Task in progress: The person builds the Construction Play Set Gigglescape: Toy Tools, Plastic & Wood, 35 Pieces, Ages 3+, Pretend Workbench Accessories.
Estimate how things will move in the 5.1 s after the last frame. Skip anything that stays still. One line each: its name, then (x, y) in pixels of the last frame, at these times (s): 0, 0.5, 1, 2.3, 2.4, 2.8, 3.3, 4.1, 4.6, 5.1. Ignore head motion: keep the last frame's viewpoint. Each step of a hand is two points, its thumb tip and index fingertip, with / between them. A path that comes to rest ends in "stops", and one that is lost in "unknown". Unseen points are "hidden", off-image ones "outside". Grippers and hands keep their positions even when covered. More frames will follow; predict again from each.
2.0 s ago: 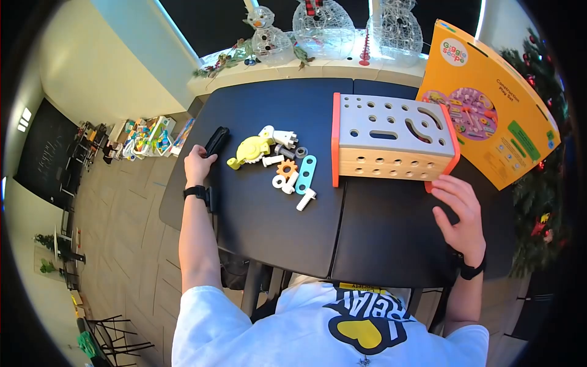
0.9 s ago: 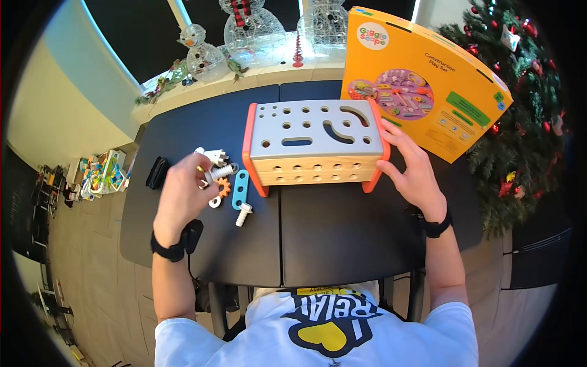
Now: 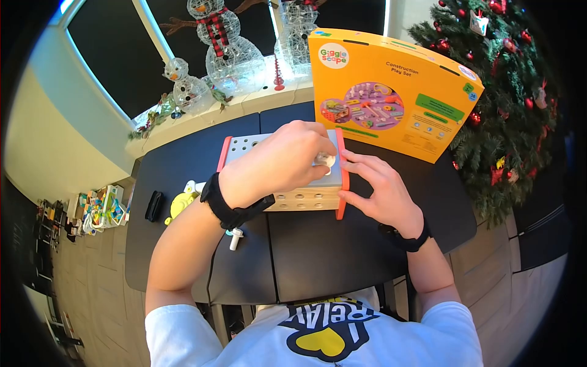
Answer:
left hand: (327, 168)/(330, 157) (327, 160)/(345, 144) (330, 162)/(340, 156) (330, 169)/(330, 151) (329, 170)/(329, 153) (323, 170)/(330, 153) (326, 173)/(329, 153) (324, 174)/(330, 152) (324, 174)/(326, 148) (323, 172)/(326, 147)

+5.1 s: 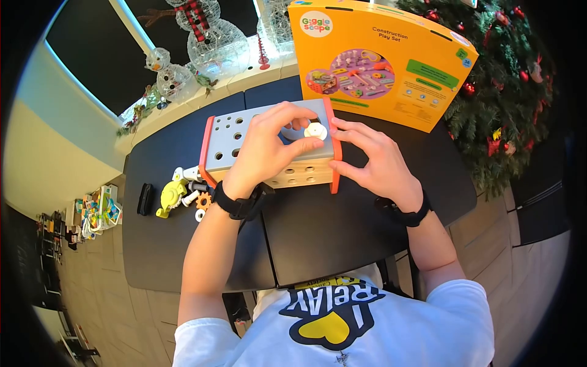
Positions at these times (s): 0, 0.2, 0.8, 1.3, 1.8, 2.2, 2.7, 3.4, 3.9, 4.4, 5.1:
left hand: (312, 144)/(313, 117) (314, 151)/(316, 120) (318, 140)/(324, 120) (316, 140)/(318, 125) (319, 138)/(323, 121) (318, 146)/(325, 138) (325, 135)/(310, 130) (321, 138)/(310, 129) (302, 141)/(321, 143) (325, 136)/(308, 129) (311, 136)/(315, 134)

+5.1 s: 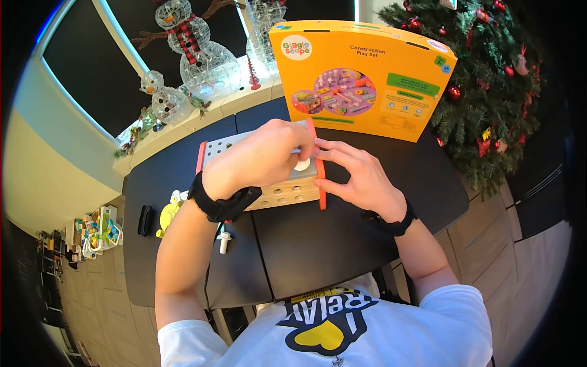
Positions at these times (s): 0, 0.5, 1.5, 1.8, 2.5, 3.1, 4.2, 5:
gray toy bolt: (193, 208) (193, 208) (193, 208) (193, 208) (193, 208) (199, 206) (262, 215) (280, 195)
left hand: (294, 158)/(297, 157) (297, 162)/(297, 158) (302, 164)/(295, 158) (275, 167)/(278, 160) (201, 229)/(200, 227) (190, 208)/(187, 205) (260, 233)/(242, 220) (289, 217)/(277, 204)
right hand: (318, 183)/(318, 153) (319, 184)/(317, 153) (318, 183)/(317, 155) (319, 181)/(317, 154) (320, 181)/(312, 152) (321, 182)/(313, 152) (307, 186)/(283, 151) (312, 187)/(284, 154)

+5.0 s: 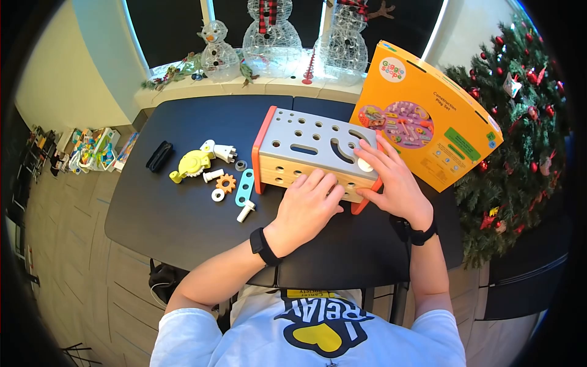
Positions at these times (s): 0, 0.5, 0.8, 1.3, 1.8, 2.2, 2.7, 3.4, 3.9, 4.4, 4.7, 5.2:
wooden toy toolbox workbench with orange ends: (317, 157) (317, 157) (321, 155) (326, 151) (330, 164) (333, 174) (331, 173) (326, 174) (324, 174) (329, 168) stops
gray toy bolt: (325, 188) (335, 182) (324, 153) stops
gray toy nut: (240, 165) (240, 165) (240, 165) (240, 165) (240, 165) hidden hidden hidden (245, 163) (265, 138) (322, 132) (339, 129)
left hand: (335, 211)/(335, 193) (338, 192)/(341, 156) (277, 157)/(260, 131) (276, 190)/(267, 164) (296, 190)/(273, 134) (295, 166)/(262, 135) (298, 152)/(275, 167) (266, 162)/(271, 167) (240, 163)/(243, 159) (261, 142)/(272, 130) (313, 143)/(315, 126) (329, 143)/(333, 125)
right hand: (363, 192)/(357, 152) (364, 192)/(358, 152) (365, 185)/(382, 136) (367, 187)/(368, 174) (382, 185)/(385, 154) (393, 161)/(390, 145) (369, 129)/(368, 123) (347, 118)/(349, 107) (326, 151)/(323, 131) (348, 156)/(344, 135) (335, 154)/(338, 120) (341, 139)/(338, 123)

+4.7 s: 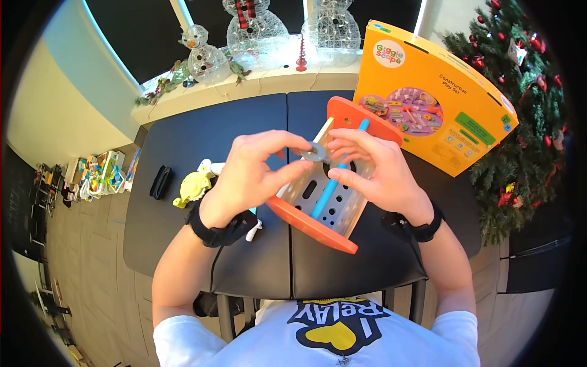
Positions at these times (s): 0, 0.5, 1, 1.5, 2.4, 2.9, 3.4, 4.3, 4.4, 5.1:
gray toy nut: (314, 152) (333, 142) (361, 164) (336, 165) (334, 163) stops
left hand: (305, 166)/(305, 146) (323, 164)/(325, 143) (298, 152)/(295, 147) (314, 161)/(309, 161) (317, 165)/(313, 154) stops
right hand: (332, 175)/(331, 134) (337, 158)/(332, 135) (366, 175)/(365, 158) (340, 171)/(334, 164) (333, 165)/(337, 161) (335, 162)/(338, 161) (334, 166)/(337, 172) (333, 165)/(337, 174) (332, 170)/(338, 175) (333, 160)/(336, 167)

